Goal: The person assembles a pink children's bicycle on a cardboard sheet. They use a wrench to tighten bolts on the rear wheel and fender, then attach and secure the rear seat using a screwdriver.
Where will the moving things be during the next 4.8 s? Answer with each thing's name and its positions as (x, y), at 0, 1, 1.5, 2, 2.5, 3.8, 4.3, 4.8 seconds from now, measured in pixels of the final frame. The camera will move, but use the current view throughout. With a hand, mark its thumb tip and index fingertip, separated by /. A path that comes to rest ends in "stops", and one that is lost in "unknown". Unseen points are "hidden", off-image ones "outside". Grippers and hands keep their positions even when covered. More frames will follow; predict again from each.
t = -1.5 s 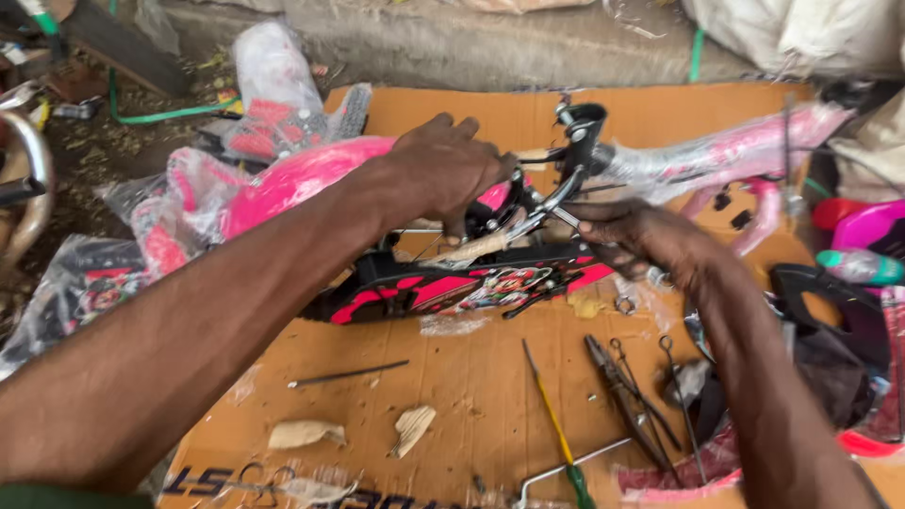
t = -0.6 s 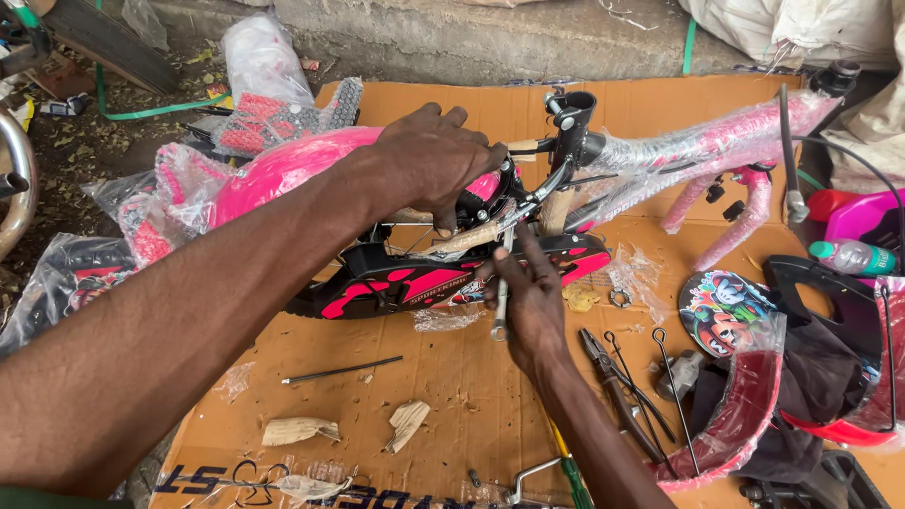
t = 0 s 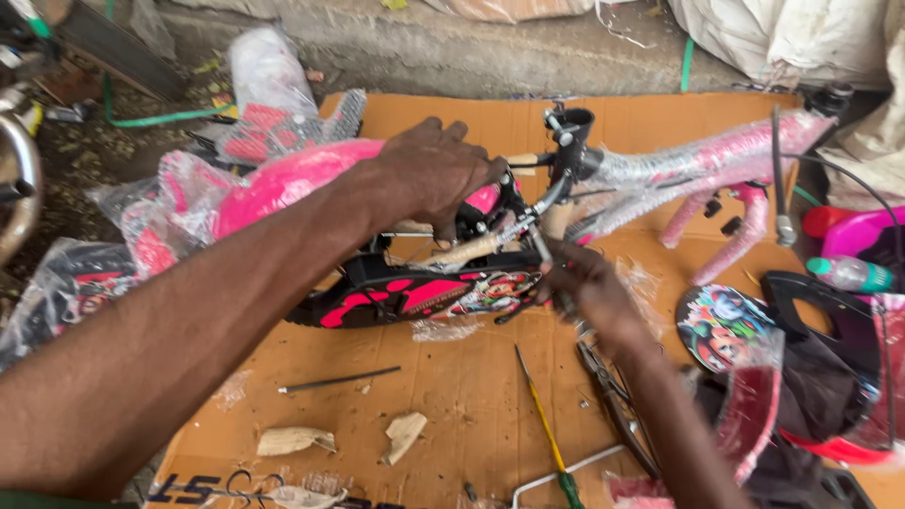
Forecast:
silver ring wrench: (554, 273) (539, 279) (544, 290) (574, 243) (506, 299) (621, 79) (577, 94) (573, 94)
left hand: (442, 250)/(491, 171) (441, 252)/(490, 175) (439, 259)/(467, 184) (439, 251)/(466, 185) (443, 255)/(473, 182) (459, 250)/(492, 167) (349, 219)/(280, 168) (361, 185)/(296, 133)
right hand: (541, 267)/(532, 244) (528, 276)/(531, 249) (535, 268)/(528, 237) (573, 260)/(560, 230) (507, 276)/(517, 242) (609, 113)/(617, 121) (577, 108)/(575, 133) (580, 107)/(579, 133)

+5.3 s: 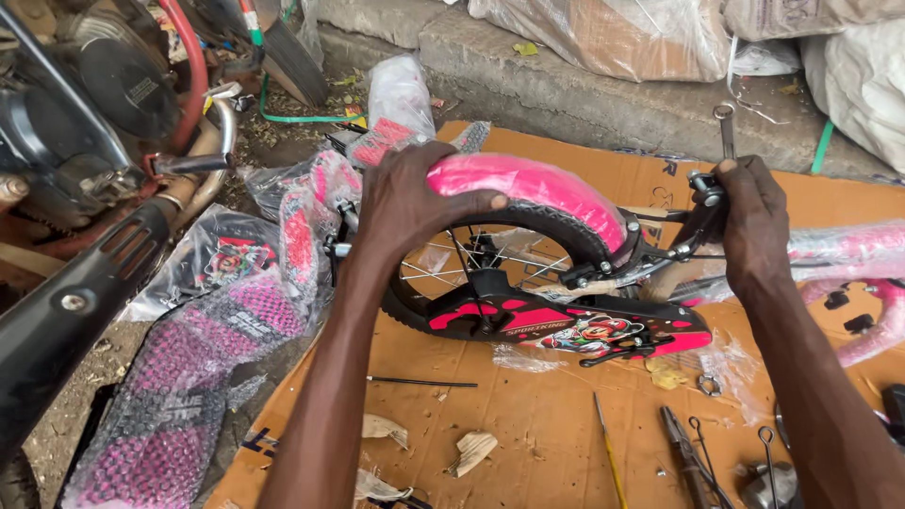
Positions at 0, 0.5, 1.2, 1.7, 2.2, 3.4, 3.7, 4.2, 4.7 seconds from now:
silver ring wrench: (730, 156) (737, 150) (799, 207) (573, 323) (532, 328) (620, 385) (648, 403) stops
left hand: (500, 205)/(444, 150) (584, 290)/(557, 273) (561, 284)/(550, 271) (556, 285)/(562, 266) (580, 288)/(556, 275) (558, 286)/(560, 261) (557, 286)/(564, 255) (553, 287)/(565, 257) (561, 272)/(566, 255)
right hand: (728, 163)/(716, 184) (730, 156)/(718, 183) (860, 166)/(836, 174) (563, 336)/(548, 344) (540, 323)/(521, 327) (575, 390)/(580, 371) (577, 290)/(587, 276) (566, 287)/(577, 279) (566, 283)/(582, 280)

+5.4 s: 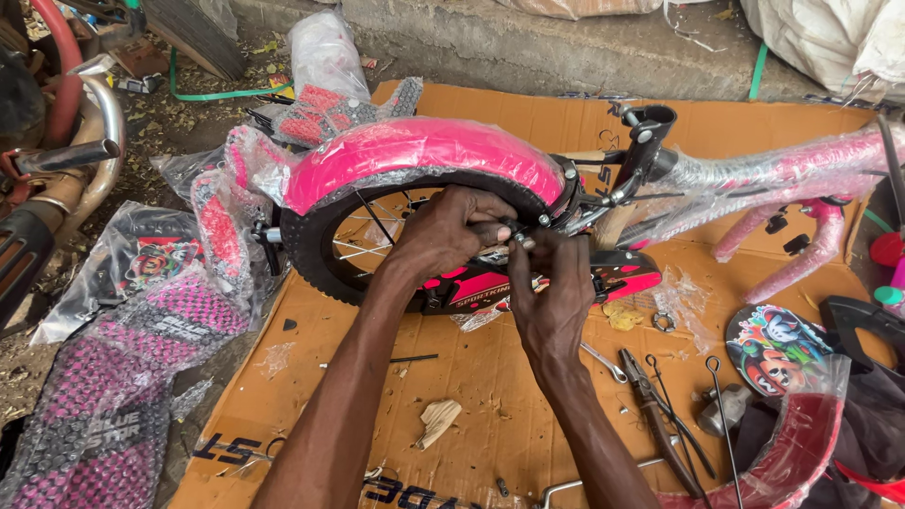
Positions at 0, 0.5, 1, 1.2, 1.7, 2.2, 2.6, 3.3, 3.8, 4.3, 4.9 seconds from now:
silver ring wrench: (597, 356) (597, 356) (597, 356) (597, 356) (597, 356) (597, 356) (597, 356) (597, 356) (574, 352) (606, 323) (572, 283)
left hand: (505, 237)/(511, 219) (501, 246)/(510, 217) (510, 226)/(496, 229) (506, 242)/(514, 224) (514, 222)/(515, 211) (513, 227)/(514, 213) (510, 229)/(515, 214) (513, 252)/(500, 240) (499, 232)/(490, 229) (509, 244)/(522, 208) (507, 241)/(519, 212)
right hand: (516, 246)/(532, 241) (517, 247)/(534, 238) (527, 241)/(538, 238) (524, 240)/(535, 236) (523, 242)/(536, 238) (521, 243)/(543, 233) (524, 244)/(536, 234) (566, 319)/(577, 309) (565, 346)/(573, 344) (566, 311)/(560, 306) (529, 259)/(524, 259)

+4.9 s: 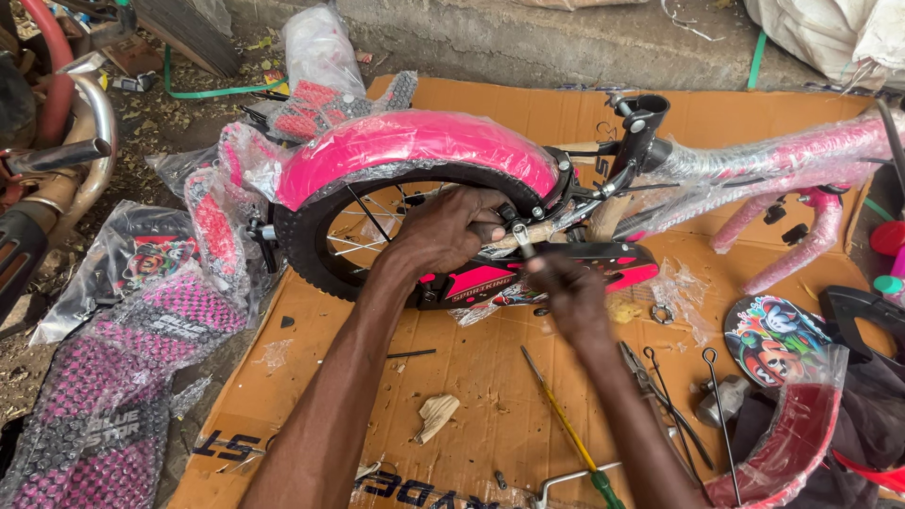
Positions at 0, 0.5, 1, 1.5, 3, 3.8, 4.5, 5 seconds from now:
silver ring wrench: (544, 280) (564, 255) (551, 260) (567, 263) (626, 238) (706, 136) (723, 151) (725, 145)
left hand: (502, 236)/(513, 207) (489, 236)/(509, 210) (497, 235)/(514, 204) (512, 217)/(512, 214) (518, 206)/(516, 205) (526, 201)/(528, 203) (482, 236)/(480, 230) (515, 205)/(489, 208)
right hand: (524, 254)/(519, 254) (559, 249)/(564, 246) (540, 255)/(540, 253) (556, 252)/(560, 247) (561, 240)/(586, 244) (702, 174)/(696, 164) (685, 124)/(689, 148) (684, 125)/(681, 143)

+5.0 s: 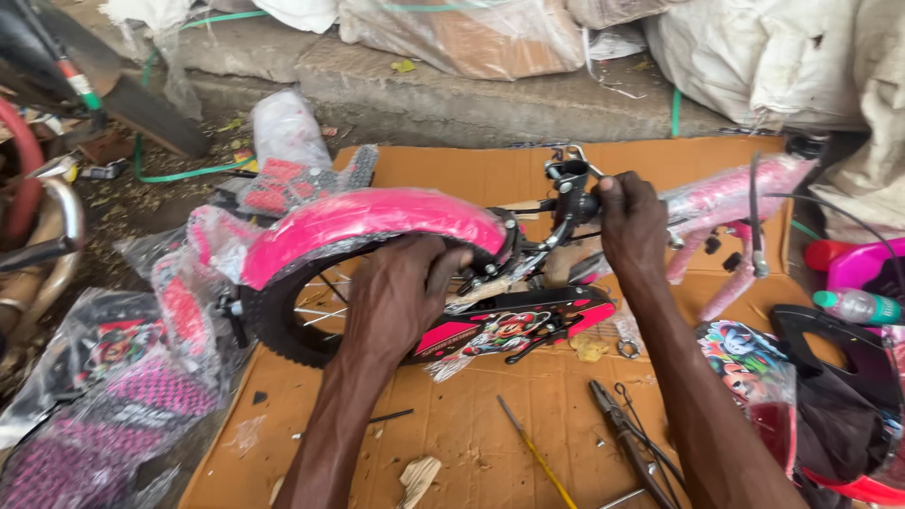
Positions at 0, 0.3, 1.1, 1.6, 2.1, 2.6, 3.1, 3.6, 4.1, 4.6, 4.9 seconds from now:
silver ring wrench: (629, 198) (634, 253) (526, 303) (562, 329) (547, 324) (595, 276) (526, 424) stops
seat clamp bolt with lever: (556, 173) (556, 173) (556, 173) (556, 173) (556, 173) (556, 173) (556, 173) (547, 183) (532, 169) (539, 173) (539, 169)
left hand: (463, 261)/(441, 265) (481, 298)/(481, 208) (451, 287)/(474, 214) (456, 262)/(489, 208) (464, 248)/(494, 208) (467, 250)/(500, 211) (463, 310)/(492, 215) (576, 235)/(502, 149) (580, 198)/(504, 152) (580, 195)/(523, 163) (578, 195)/(524, 165)
right hand: (606, 178)/(609, 192) (672, 243)/(669, 247) (516, 289)/(514, 285) (558, 296)/(542, 272) (540, 300)/(527, 271) (593, 276)/(560, 262) (614, 183)/(617, 172) (525, 182)/(560, 181) (539, 169)/(527, 185) (534, 163)/(537, 175) (534, 161)/(536, 171)

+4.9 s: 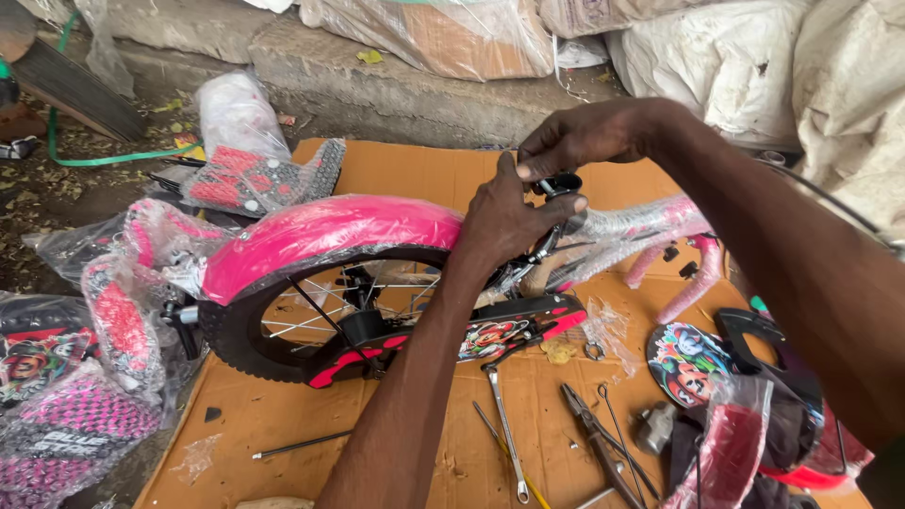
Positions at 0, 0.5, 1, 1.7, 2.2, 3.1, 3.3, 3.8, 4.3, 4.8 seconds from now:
pink children's bicycle: (502, 286) (502, 288) (502, 289) (504, 292) (506, 292) (499, 293) (499, 293) (499, 293) (508, 284) (514, 305)
seat clamp bolt with lever: (540, 181) (542, 180) (536, 182) (538, 185) (550, 189) (586, 174) (594, 177) hidden hidden hidden
left hand: (582, 210)/(519, 175) (583, 204)/(518, 173) (585, 210)/(522, 168) (581, 213)/(519, 174) (589, 227)/(513, 154) (594, 283)/(590, 260) (540, 289)/(534, 273) (613, 396)/(577, 340) (462, 160)/(418, 193) (379, 184)/(399, 154)
right hand: (533, 172)/(531, 181) (533, 176)/(526, 193) (524, 172)/(521, 190) (529, 174)/(522, 187) (590, 195)/(552, 178) (591, 171)/(579, 161) (606, 174)/(596, 168) (563, 391)/(554, 396) (504, 495)/(500, 490) (540, 247)/(548, 180)

